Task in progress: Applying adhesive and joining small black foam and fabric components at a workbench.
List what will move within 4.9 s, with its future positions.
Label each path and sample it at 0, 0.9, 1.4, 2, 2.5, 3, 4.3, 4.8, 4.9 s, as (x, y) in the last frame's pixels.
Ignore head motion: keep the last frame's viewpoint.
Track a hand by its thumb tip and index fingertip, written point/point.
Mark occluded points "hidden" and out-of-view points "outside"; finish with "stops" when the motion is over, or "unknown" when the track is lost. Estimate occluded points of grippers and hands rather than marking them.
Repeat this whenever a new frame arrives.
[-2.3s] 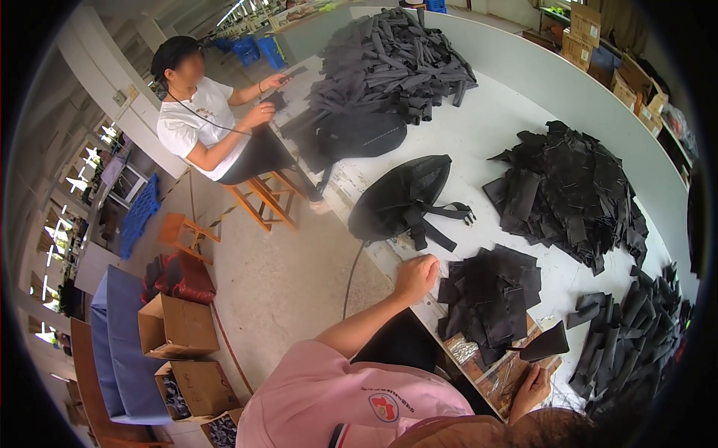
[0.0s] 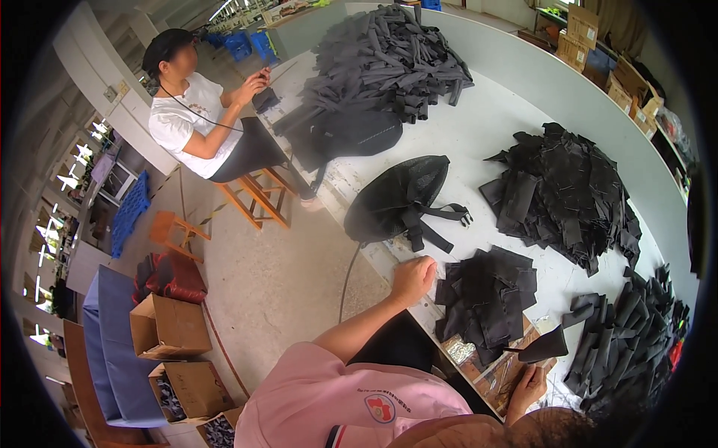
dark fabric sleeve: (545, 346) (545, 346) (545, 346) (545, 346) (568, 333) hidden hidden hidden hidden
right hand: (534, 365)/(532, 371) (535, 365)/(532, 375) (536, 366)/(532, 376) (543, 370)/(537, 381) (568, 331)/(584, 321) (556, 377)/(574, 367) (474, 372)/(484, 366) (461, 379)/(487, 366) (470, 377)/(487, 367)

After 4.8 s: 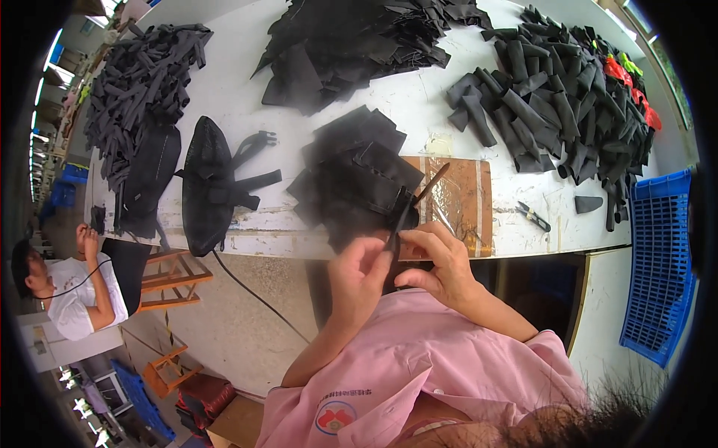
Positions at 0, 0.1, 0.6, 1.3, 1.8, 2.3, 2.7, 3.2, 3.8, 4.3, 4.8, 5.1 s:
dark fabric sleeve: (394, 244) (395, 244) (392, 254) (407, 275) (419, 245) (430, 286) (466, 232) (449, 174) (453, 180) (453, 180) (455, 181) (458, 175)
left hand: (387, 252)/(383, 249) (393, 258)/(390, 253) (385, 258)/(376, 242) (398, 289)/(406, 251) (412, 245)/(408, 239) (421, 285)/(423, 263) (435, 203)/(452, 188) (423, 166)/(425, 157) (421, 177)/(420, 170) (424, 179)/(424, 173) (431, 182)/(432, 178) (425, 173)/(430, 166)
right hand: (395, 276)/(406, 242) (400, 267)/(406, 244) (399, 251)/(401, 250) (414, 245)/(413, 253) (424, 241)/(431, 243) (436, 249)/(432, 257) (484, 200)/(482, 210) (453, 160)/(445, 170) (445, 172)/(442, 172) (449, 176)/(445, 175) (458, 179)/(451, 183) (457, 174)/(450, 181)

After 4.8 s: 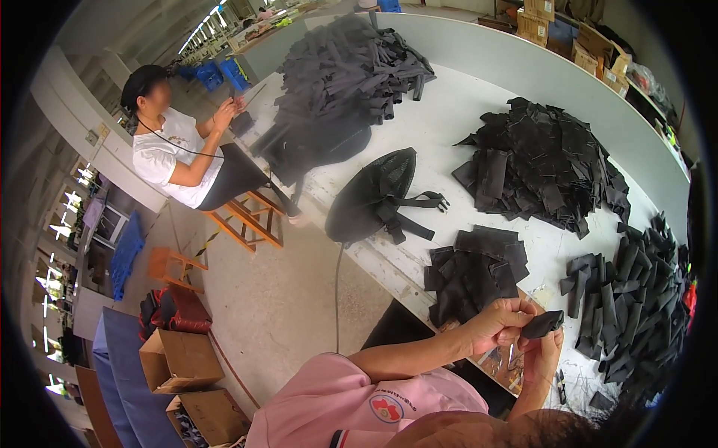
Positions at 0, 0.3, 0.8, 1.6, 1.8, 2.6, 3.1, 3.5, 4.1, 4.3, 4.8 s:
dark fabric sleeve: (542, 325) (549, 321) (536, 329) (529, 322) (535, 315) (532, 314) (531, 318) (532, 321) (527, 307) (513, 311) (528, 309)
left hand: (529, 316)/(531, 314) (534, 307)/(538, 305) (528, 320)/(529, 312) (530, 316)/(539, 301) (533, 315)/(534, 309) (540, 325)/(542, 317) (534, 319)/(544, 311) (537, 329)/(541, 323) (532, 290)/(536, 289) (521, 291)/(525, 284) (537, 311)/(539, 303)
right hand: (544, 324)/(537, 325) (548, 320)/(540, 322) (532, 328)/(528, 331) (539, 317)/(529, 318) (521, 332)/(536, 322) (512, 324)/(517, 324) (514, 324)/(514, 326) (510, 325)/(510, 325) (519, 322)/(524, 328) (509, 322)/(516, 332) (518, 323)/(521, 325)

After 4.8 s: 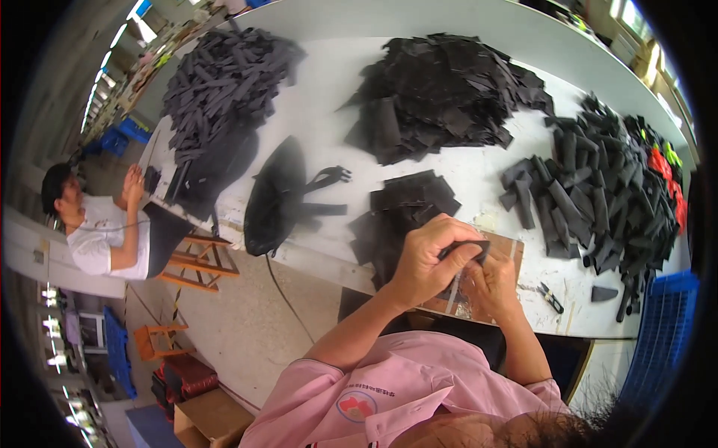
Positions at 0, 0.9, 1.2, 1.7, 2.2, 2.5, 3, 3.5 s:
dark fabric sleeve: hidden hidden hidden hidden (387, 188) (377, 208) (447, 284) (448, 293)
left hand: (475, 250)/(475, 241) (349, 236)/(348, 237) (351, 239)/(349, 239) (359, 231)/(357, 228) (369, 196)/(360, 196) (357, 222)/(357, 211) (415, 294)/(414, 281) (442, 289)/(442, 295)
right hand: (467, 265)/(473, 265) (517, 236)/(516, 243) (514, 239)/(515, 245) (509, 238)/(511, 243) (504, 240)/(508, 244) (503, 250)/(505, 254) (436, 293)/(442, 292) (452, 305)/(458, 299)

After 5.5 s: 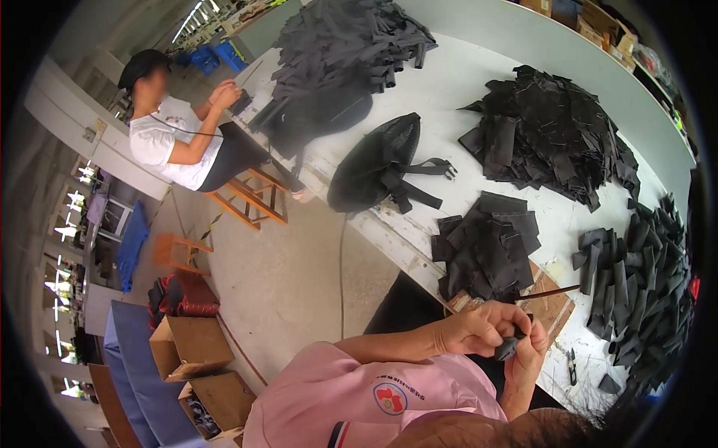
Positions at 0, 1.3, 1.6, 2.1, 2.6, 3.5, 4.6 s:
dark fabric sleeve: (508, 345) (540, 327) (550, 282) (534, 293) (531, 286) (538, 297) (663, 272)
left hand: (504, 342)/(524, 328) (539, 300)/(556, 290) (540, 268)/(556, 257) (532, 282)/(537, 269) (530, 277)/(532, 258) (550, 309)/(551, 303) (509, 204)/(510, 195)
right hand: (525, 325)/(518, 327) (558, 313)/(552, 321) (564, 277)/(552, 292) (548, 281)/(537, 292) (544, 280)/(530, 292) (521, 302)/(524, 302) (639, 279)/(611, 289)

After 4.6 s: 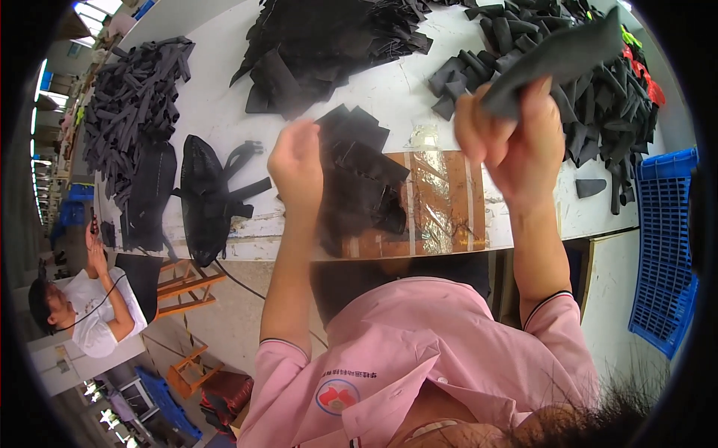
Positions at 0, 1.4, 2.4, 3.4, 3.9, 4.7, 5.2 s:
dark fabric sleeve: hidden (389, 227) (392, 235) (394, 249) (402, 241) (390, 238) (380, 229)
left hand: (312, 136)/(309, 126) (349, 227)/(371, 211) (383, 248)/(383, 241) (385, 245)/(382, 242) (397, 249)/(392, 248) (385, 236)/(382, 240) (373, 235)/(365, 235)
right hand: (515, 99)/(482, 139) (387, 242)/(392, 229) (408, 252)/(412, 250) (397, 284)/(406, 249) (409, 239)/(413, 241) (400, 225)/(402, 223) (389, 226)/(395, 223)

